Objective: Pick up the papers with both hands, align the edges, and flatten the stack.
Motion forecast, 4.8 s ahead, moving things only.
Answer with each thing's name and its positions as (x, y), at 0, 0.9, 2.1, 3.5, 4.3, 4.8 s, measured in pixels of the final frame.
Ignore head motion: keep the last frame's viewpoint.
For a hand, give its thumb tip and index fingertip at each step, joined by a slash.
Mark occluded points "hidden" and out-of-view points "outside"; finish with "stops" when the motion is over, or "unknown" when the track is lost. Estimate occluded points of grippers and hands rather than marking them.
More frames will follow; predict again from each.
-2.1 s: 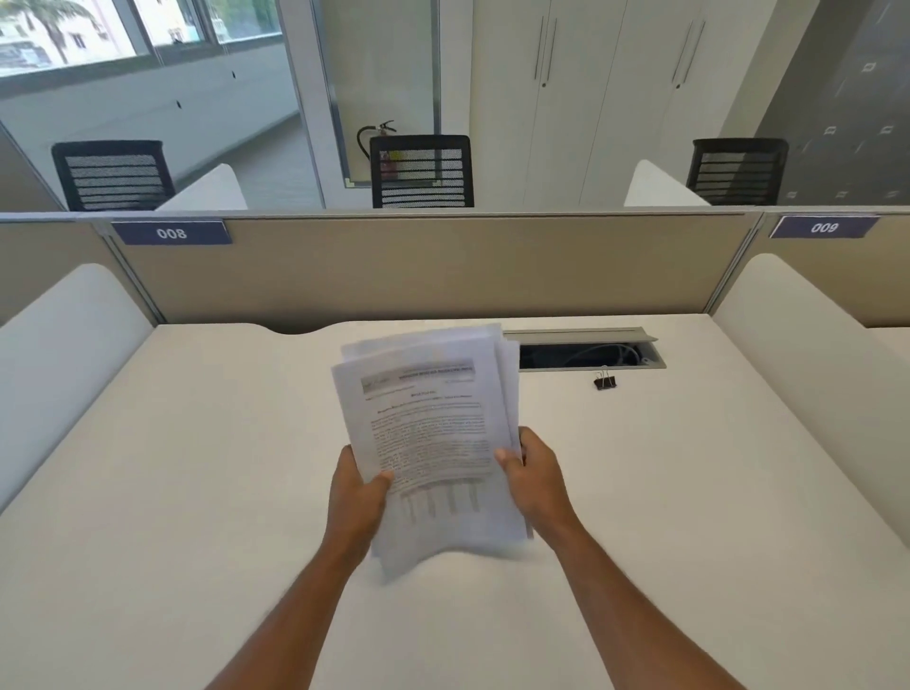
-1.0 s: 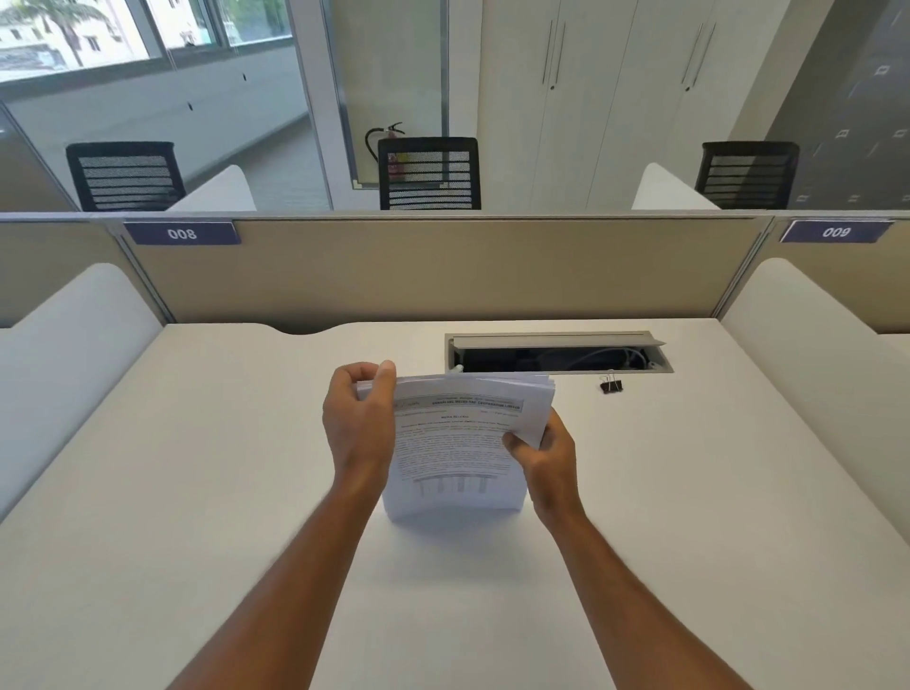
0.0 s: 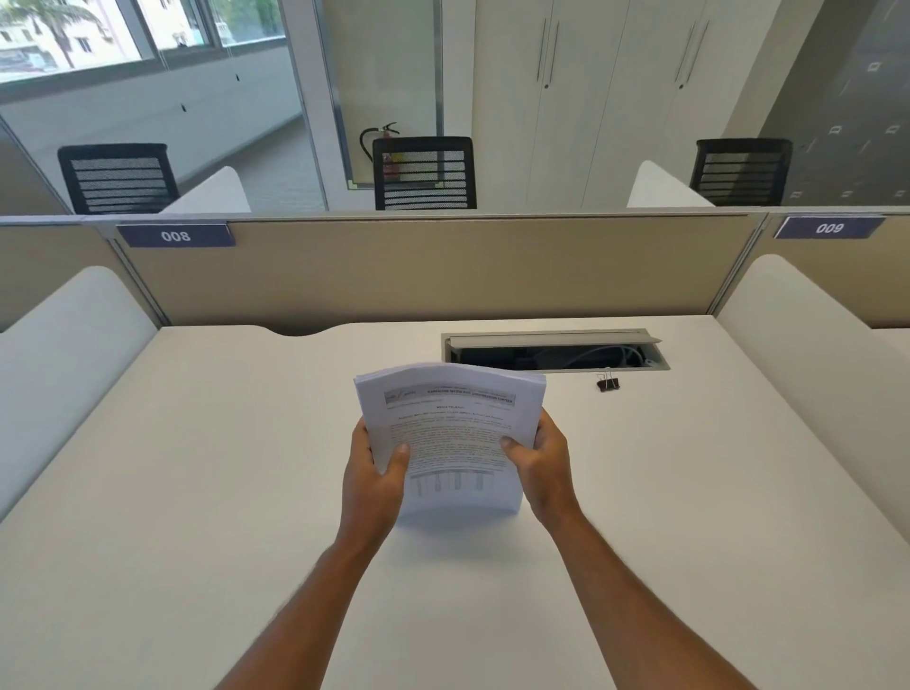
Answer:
stack of printed white papers: (452, 441) (448, 443) (451, 450) (459, 464) (464, 431) (468, 429)
left hand: (402, 446)/(387, 413) (389, 475)/(404, 463) (362, 447)/(366, 433) (380, 494)/(389, 482) (378, 413)/(388, 418) (411, 420)/(418, 412)
right hand: (500, 441)/(502, 410) (506, 451)/(497, 443) (529, 440)/(520, 435) (526, 484)/(524, 472) (507, 400)/(491, 400) (519, 424)/(512, 413)

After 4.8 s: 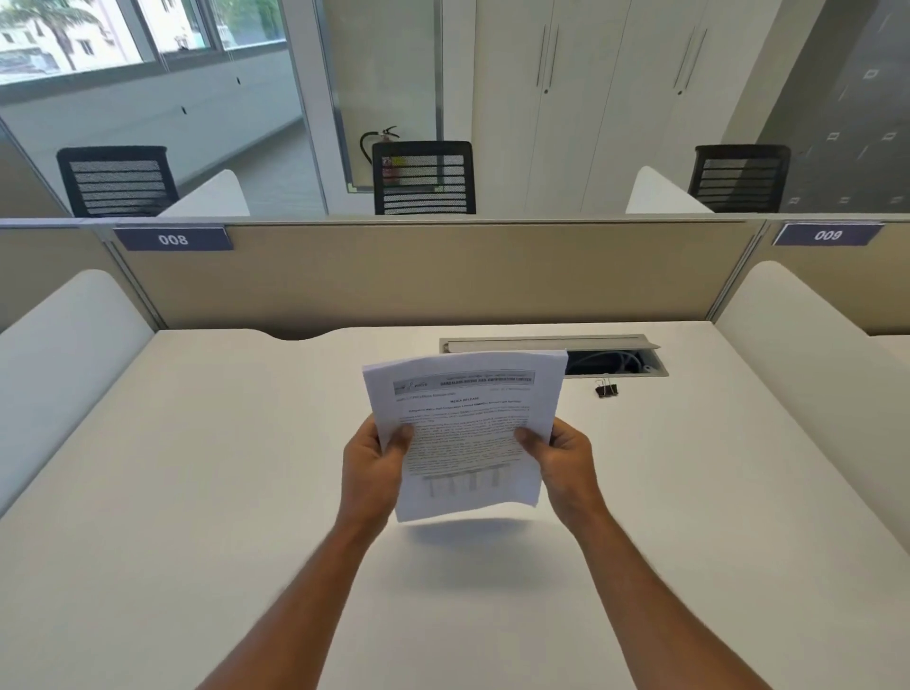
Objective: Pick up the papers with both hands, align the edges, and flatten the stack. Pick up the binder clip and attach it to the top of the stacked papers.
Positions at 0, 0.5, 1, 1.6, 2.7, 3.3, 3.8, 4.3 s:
stack of printed white papers: (465, 437) (462, 445) (455, 443) (468, 488) (485, 484) (482, 480) (477, 482) (471, 512)
black binder clip: (606, 390) (606, 390) (606, 390) (606, 390) (606, 390) (600, 405) (595, 418) (558, 423)
left hand: (407, 427)/(415, 419) (407, 458)/(408, 444) (411, 469)/(412, 449) (396, 448)/(409, 447) (425, 429)/(436, 429) (422, 431)/(434, 430) (418, 433)/(430, 431) (408, 448)/(421, 443)
right hand: (516, 431)/(510, 420) (504, 462)/(500, 443) (507, 467)/(498, 458) (519, 508)/(504, 490) (584, 420)/(573, 414) (604, 391)/(599, 382) (606, 405)/(602, 407) (569, 420)/(569, 413)

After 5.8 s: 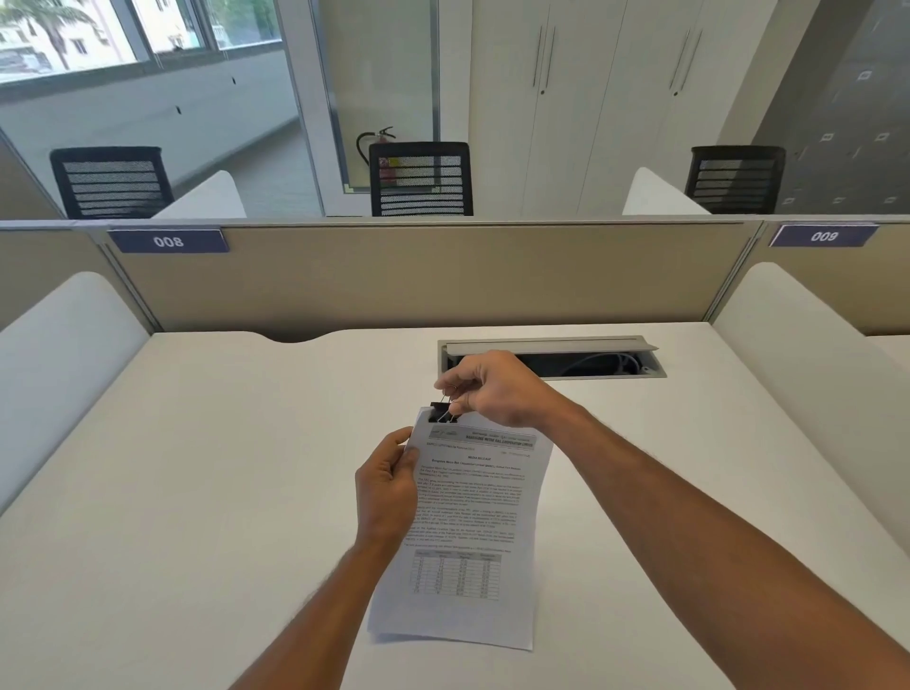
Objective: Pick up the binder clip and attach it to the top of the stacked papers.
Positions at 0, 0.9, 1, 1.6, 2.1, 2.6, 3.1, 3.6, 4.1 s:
stack of printed white papers: (464, 521) (462, 482) (461, 473) (474, 442) (470, 448) (448, 458) (420, 439) (397, 386) (389, 381)
black binder clip: (442, 411) (411, 378) (408, 379) (401, 397) (406, 400) (394, 351) (374, 348) (369, 331) (364, 324)
left hand: (414, 448)/(427, 431) (389, 422)/(395, 409) (394, 412)/(397, 400) (391, 410)/(408, 390) (394, 409)/(403, 389) (396, 458)/(403, 447) (376, 436)/(379, 430) (356, 444)/(359, 430) (347, 435)/(341, 418)
right hand: (455, 410)/(440, 383) (517, 443)/(506, 431) (516, 443)/(506, 431) (524, 430)/(516, 417) (523, 429)/(515, 421) (497, 410)/(489, 402) (472, 483)/(462, 470) (439, 419)/(432, 414) (446, 425)/(443, 411)

